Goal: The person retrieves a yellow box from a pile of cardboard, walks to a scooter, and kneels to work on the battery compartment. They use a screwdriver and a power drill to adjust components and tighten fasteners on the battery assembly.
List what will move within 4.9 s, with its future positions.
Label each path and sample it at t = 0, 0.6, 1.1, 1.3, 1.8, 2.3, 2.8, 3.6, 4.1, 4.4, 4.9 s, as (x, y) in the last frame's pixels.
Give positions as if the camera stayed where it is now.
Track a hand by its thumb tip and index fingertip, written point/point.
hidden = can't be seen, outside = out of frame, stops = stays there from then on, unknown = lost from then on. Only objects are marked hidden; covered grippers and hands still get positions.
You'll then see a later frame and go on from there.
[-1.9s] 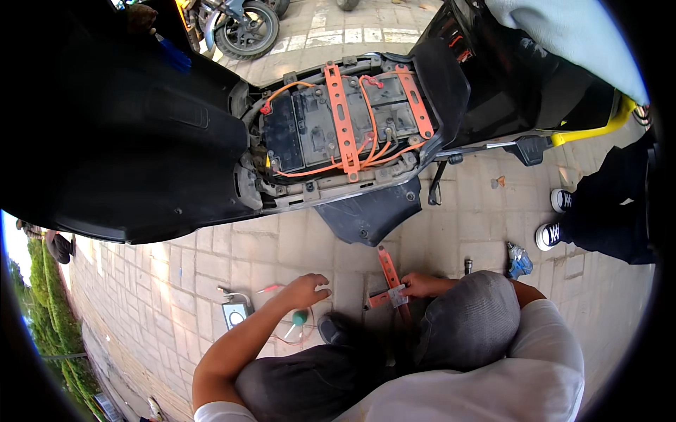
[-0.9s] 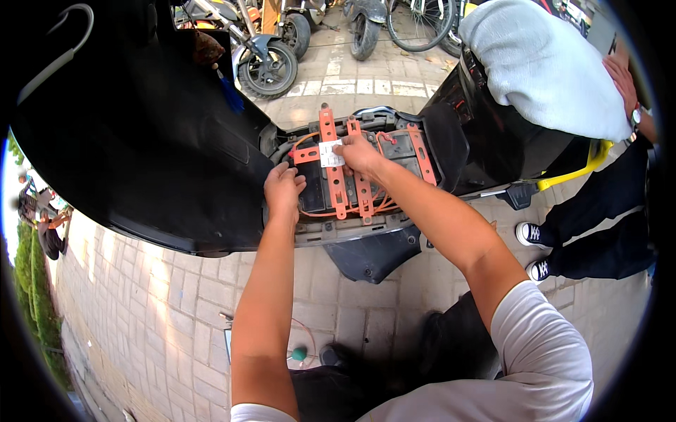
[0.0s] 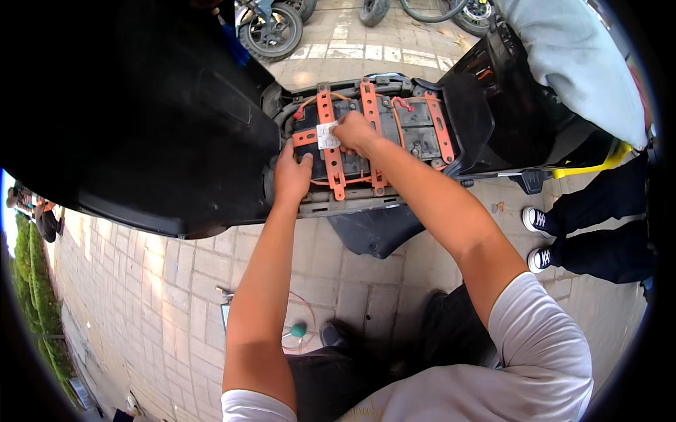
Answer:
orange T-shaped metal bracket with white label: (328, 138) (336, 142) (345, 138) stops
grey analog battery tester with red probe lead: (225, 315) (235, 314) (269, 276) (311, 264) (416, 60) (370, 54) (346, 72) (348, 69) (349, 68) (345, 66) (355, 43)
left hand: (308, 155)/(293, 139) (258, 326)/(220, 313) (292, 306)/(233, 267) (262, 300)/(247, 256) (292, 278)/(293, 272) (285, 264)/(284, 270) (302, 179)/(296, 175) (303, 170)/(298, 168) (302, 171)/(300, 170) (301, 169)/(296, 167) (284, 164)/(283, 170)
right hand: (335, 129)/(337, 138) (343, 159)/(357, 157) (289, 309)/(288, 277) (318, 276)/(313, 240) (406, 67)/(384, 58) (364, 70)/(382, 44) (341, 86)/(362, 67) (340, 80)/(352, 63) (340, 80)/(352, 64) (343, 79)/(356, 64) (338, 60)/(346, 56)

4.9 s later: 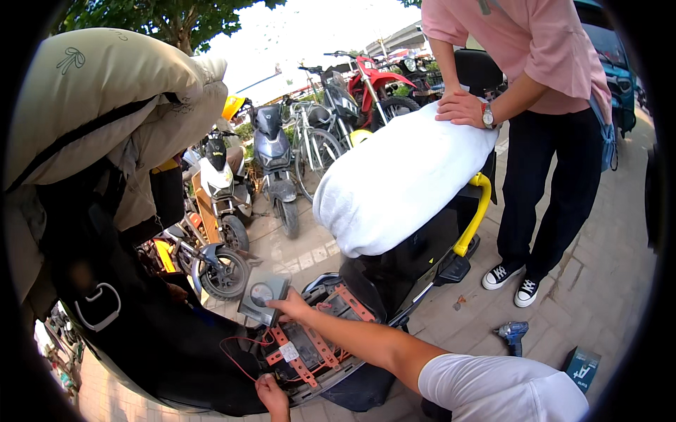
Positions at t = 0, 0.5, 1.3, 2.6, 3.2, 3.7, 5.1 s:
grey analog battery tester with red probe lead: (263, 296) (315, 405) outside outside stops
blue cordless impact drill: (512, 335) (512, 335) (512, 335) (512, 335) (512, 335) (485, 343) (519, 338)
long metal socket bit: (471, 371) (471, 371) (471, 371) (471, 371) (471, 371) (471, 371) (480, 345)
left hand: (270, 375)/(272, 380) (315, 420)/(314, 406) outside (322, 381)/(310, 381) (314, 381)/(307, 380) outside (486, 353)/(480, 350)
right hand: (266, 302)/(273, 294) (343, 408)/(326, 393) (442, 369)/(440, 361) (521, 348)/(531, 344) (521, 344)/(531, 338) (491, 352)/(494, 347) (515, 349)/(520, 346)

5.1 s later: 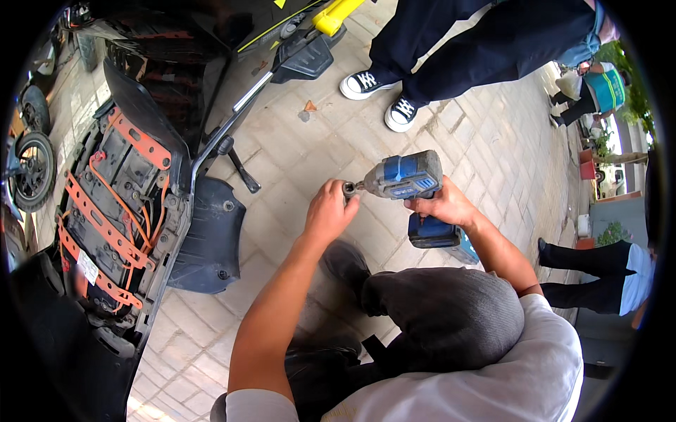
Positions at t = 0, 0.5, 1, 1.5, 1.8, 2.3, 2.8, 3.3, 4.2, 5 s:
blue cordless impact drill: (414, 188) (332, 229) (87, 193) hidden (14, 207) hidden hidden hidden hidden hidden
long metal socket bit: (349, 190) (255, 331) (47, 311) hidden hidden hidden (21, 222) hidden hidden hidden
left hand: (356, 197)/(343, 190) (283, 321)/(253, 304) (69, 271)/(65, 269) (109, 255)/(90, 264) (109, 255)/(90, 263) (108, 254)/(91, 264) (110, 250)/(92, 259) (109, 251)/(92, 259) (107, 255)/(91, 264) (74, 286)/(77, 277)
right hand: (408, 203)/(411, 197) (365, 253)/(323, 226) (96, 281)/(83, 215) unknown

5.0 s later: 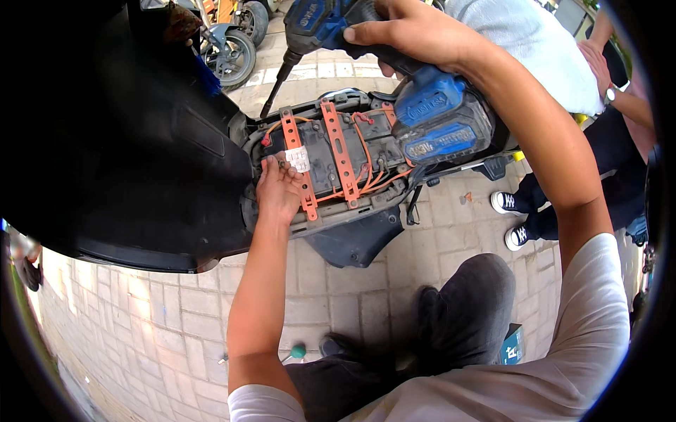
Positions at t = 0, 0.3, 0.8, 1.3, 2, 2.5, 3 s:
blue cordless impact drill: (386, 63) (466, 124) (472, 151) (434, 169) (349, 169) (353, 171) (355, 162)
long metal socket bit: (274, 92) (332, 138) (342, 154) (344, 213) (335, 218) (333, 224) (327, 219)
left hand: (270, 157)/(282, 156) (275, 154)/(285, 157) (273, 162)/(282, 167) (299, 227)/(309, 207) (313, 230)/(307, 211) (316, 214)/(305, 212) (313, 219)/(305, 208)
right hand: (348, 36)/(359, 44) (463, 127)/(454, 118) (474, 150)/(458, 141) (437, 181)/(443, 164) (371, 184)/(379, 150) (377, 205)/(387, 171) (382, 196)/(397, 170)

